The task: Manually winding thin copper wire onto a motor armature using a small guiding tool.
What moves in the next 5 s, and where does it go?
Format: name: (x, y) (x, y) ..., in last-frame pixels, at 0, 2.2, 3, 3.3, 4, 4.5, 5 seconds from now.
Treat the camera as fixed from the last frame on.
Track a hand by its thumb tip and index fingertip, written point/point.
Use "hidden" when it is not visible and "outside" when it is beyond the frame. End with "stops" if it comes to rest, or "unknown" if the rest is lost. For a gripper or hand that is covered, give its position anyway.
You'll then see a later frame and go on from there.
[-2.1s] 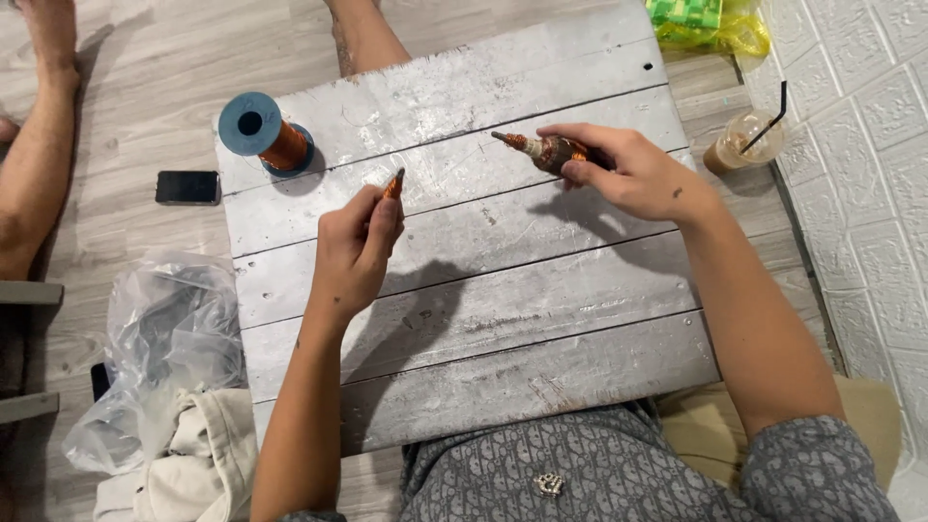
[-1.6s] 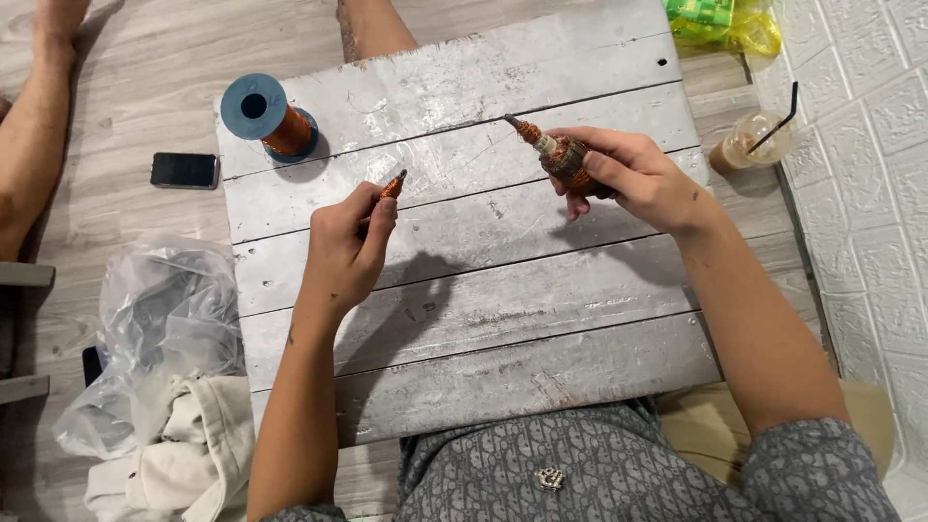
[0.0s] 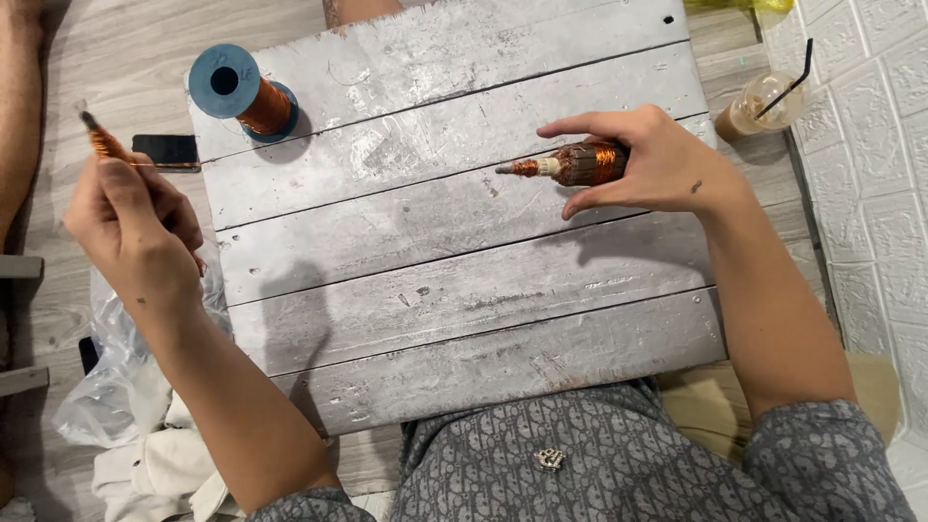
copper-wound motor armature: (586, 164) (628, 60) (646, 39) stops
slim copper-wrapped guiding tool: (109, 148) hidden (506, 348) (453, 209) (477, 267) (504, 290) (488, 256)
left hand: (98, 155)/(153, 175) (77, 402)/(86, 363) (497, 354)/(467, 361) (439, 233)/(433, 229) (461, 289)/(465, 294) (475, 305)/(479, 303) (474, 286)/(470, 292)
right hand: (571, 221)/(539, 139) (639, 88)/(627, 21) (494, 283)/(493, 289) (485, 277)/(492, 290) (496, 255)/(490, 273) (517, 269)/(508, 278) (517, 305)/(496, 300)

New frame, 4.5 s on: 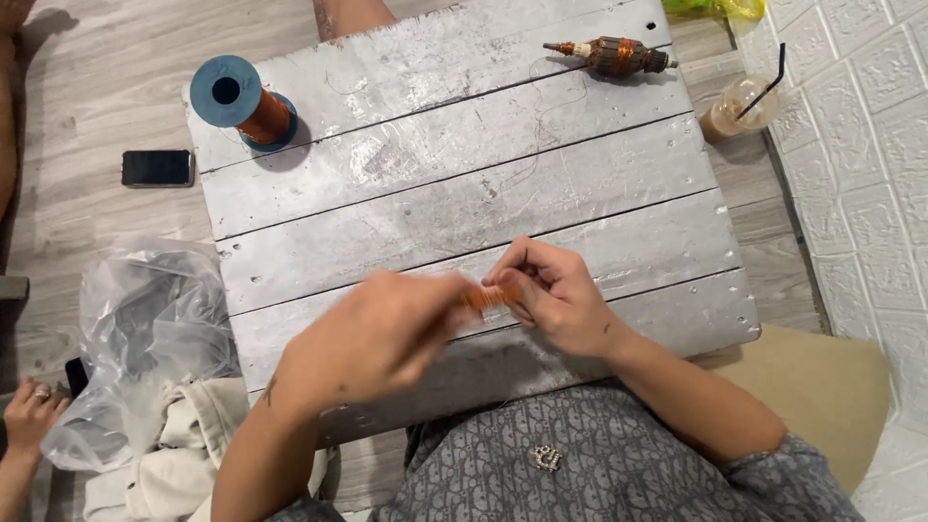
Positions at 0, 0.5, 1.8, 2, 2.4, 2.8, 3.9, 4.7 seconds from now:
slim copper-wrapped guiding tool: (486, 297) (469, 265) (468, 256) (507, 355) (479, 243) (504, 304) (473, 240) (487, 250)
thin copper wire strand: hidden (473, 290) (500, 277) (505, 325) (498, 263) (496, 262) (491, 260) (523, 261)
left hand: (458, 313)/(462, 311) (457, 295)/(454, 301) (469, 280)/(472, 276) (492, 348)/(471, 367) (475, 258)/(477, 259) (491, 311)/(474, 324) (470, 254)/(466, 243) (485, 268)/(493, 261)
right hand: (499, 277)/(490, 286) (500, 312)/(480, 309) (518, 289)/(520, 280) (514, 306)/(515, 300) (518, 279)/(512, 271) (512, 274)/(508, 267) (507, 275)/(498, 266) (516, 296)/(508, 290)

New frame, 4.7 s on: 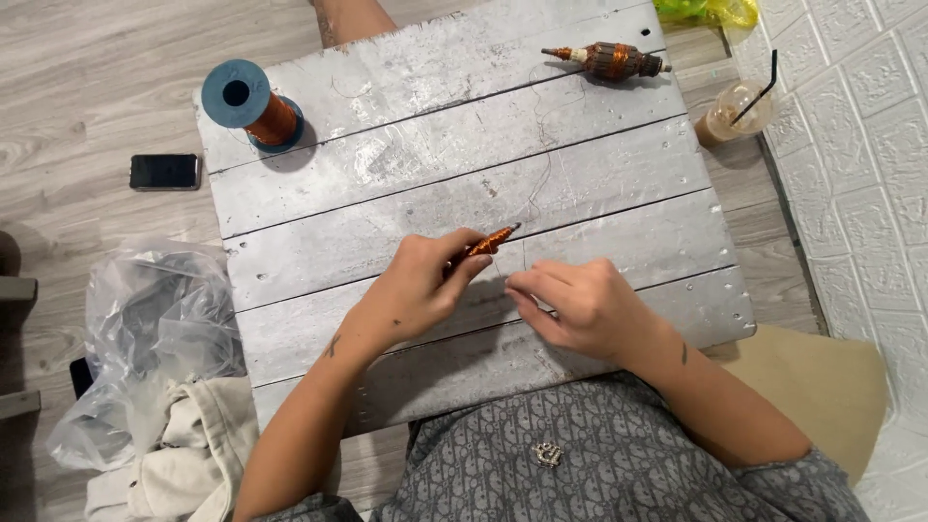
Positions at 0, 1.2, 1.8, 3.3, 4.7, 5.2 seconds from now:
slim copper-wrapped guiding tool: (487, 244) (489, 287) (471, 268) (474, 255) (467, 222) (487, 265)
thin copper wire strand: (522, 255) (489, 262) (503, 277) hidden hidden hidden
left hand: (485, 261)/(492, 255) (487, 298)/(470, 319) (480, 286)/(473, 291) (472, 272)/(470, 274) (457, 237)/(457, 262) (483, 273)/(472, 284)
right hand: (514, 289)/(507, 283) (508, 292)/(505, 289) (505, 296)/(506, 300) (501, 277)/(499, 277) (494, 256)/(498, 258) (491, 232)/(499, 228)

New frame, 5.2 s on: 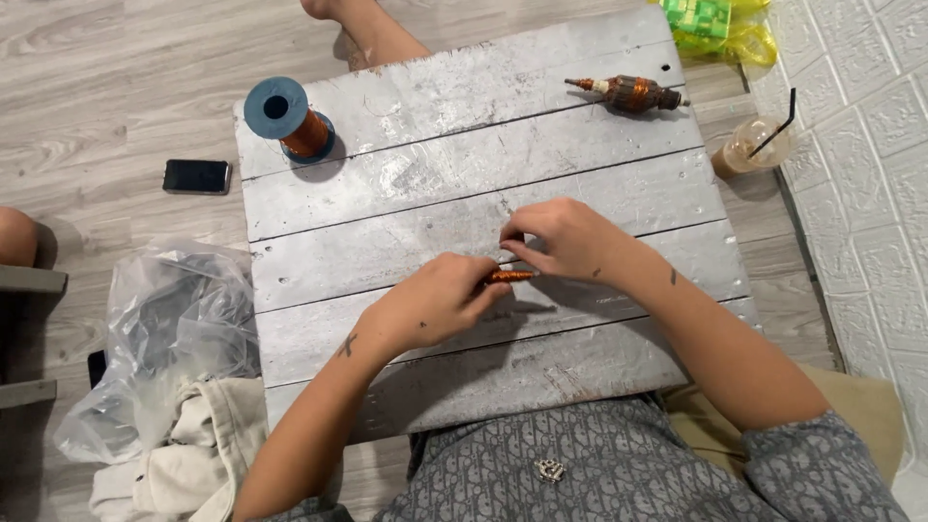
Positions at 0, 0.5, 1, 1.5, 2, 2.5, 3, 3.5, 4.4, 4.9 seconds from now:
slim copper-wrapped guiding tool: (503, 277) (489, 240) (483, 237) (486, 247) (506, 301) (469, 229) (481, 255) (471, 236) (456, 223) (448, 217)
left hand: (500, 284)/(488, 295) (479, 246)/(481, 261) (486, 249)/(476, 258) (482, 262)/(474, 272) (497, 300)/(477, 323) (466, 245)/(473, 264) (478, 272)/(470, 277) (476, 239)/(466, 265) (456, 222)/(461, 261) (445, 216)/(459, 250)
right hand: (509, 246)/(517, 242) (502, 263)/(506, 262) (503, 250)/(506, 251) (498, 269)/(504, 266) (505, 250)/(511, 253) (498, 259)/(506, 263) (489, 266)/(494, 267) (499, 242)/(492, 226) (484, 229)/(492, 227) (490, 232)/(491, 233)

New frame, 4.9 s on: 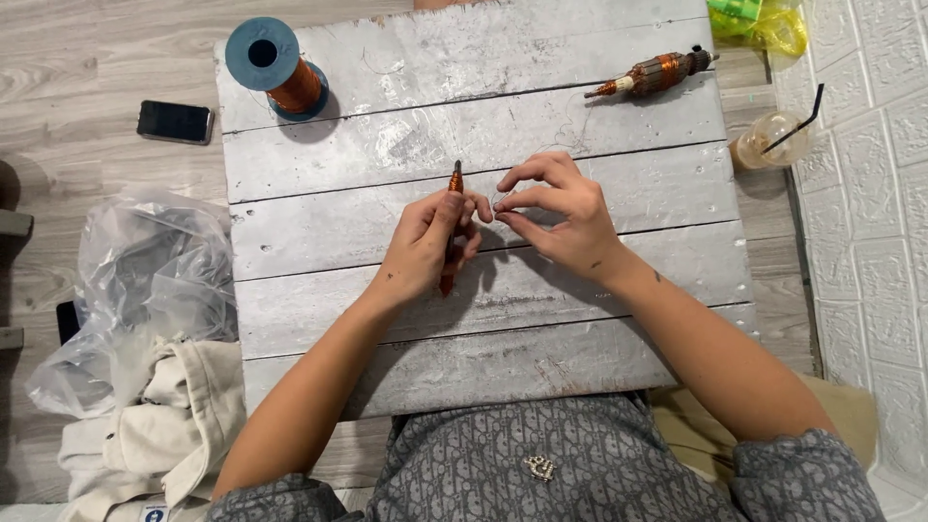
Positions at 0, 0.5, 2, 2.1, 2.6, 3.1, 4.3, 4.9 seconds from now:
slim copper-wrapped guiding tool: (455, 188) (458, 196) (487, 219) (493, 219) (497, 223) (476, 208) (481, 210) (511, 238)
left hand: (453, 187)/(465, 225) (461, 195)/(488, 208) (498, 223)/(501, 237) (502, 225)/(505, 237) (505, 230)/(502, 245) (485, 212)/(487, 228) (488, 213)/(483, 236) (514, 245)/(497, 243)
right hand: (499, 208)/(500, 209) (502, 214)/(507, 210) (520, 209)/(507, 206) (523, 210)/(513, 210) (544, 213)/(539, 213) (533, 237)/(519, 240) (524, 188)/(509, 183) (523, 184)/(518, 201)

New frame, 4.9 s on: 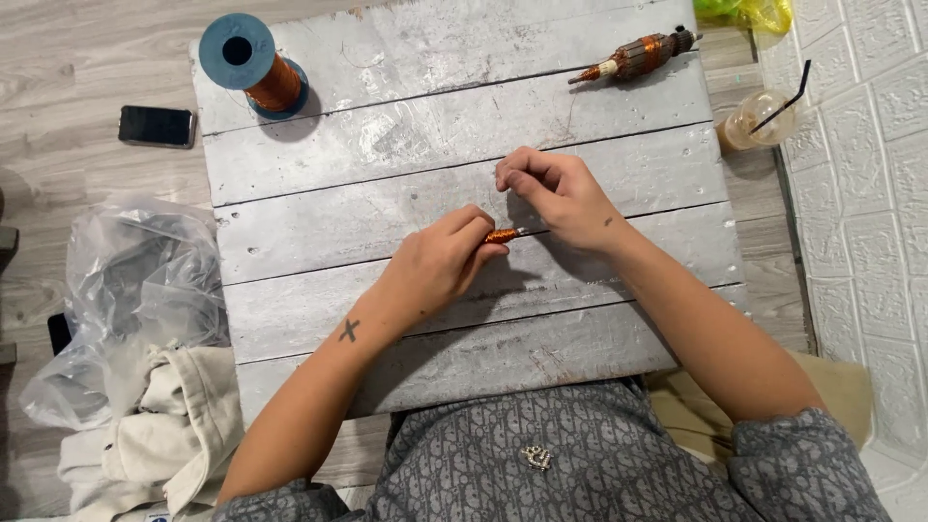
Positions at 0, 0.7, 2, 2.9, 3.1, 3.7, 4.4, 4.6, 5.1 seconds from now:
slim copper-wrapped guiding tool: (499, 236) (459, 205) (466, 214) (440, 186) (447, 192) (463, 200) (437, 182) (443, 192) (414, 165)
left hand: (501, 243)/(485, 242) (470, 210)/(462, 219) (472, 221)/(464, 227) (451, 193)/(453, 208) (455, 197)/(459, 213) (475, 207)/(471, 220) (447, 188)/(438, 204) (451, 194)/(442, 211) (425, 169)/(418, 193)
right hand: (509, 182)/(504, 199) (508, 205)/(509, 203) (525, 175)/(508, 156) (510, 192)/(501, 188) (508, 190)/(500, 183) (502, 191)/(508, 193) (507, 191)/(514, 193) (519, 169)/(513, 167) (527, 168)/(523, 165)

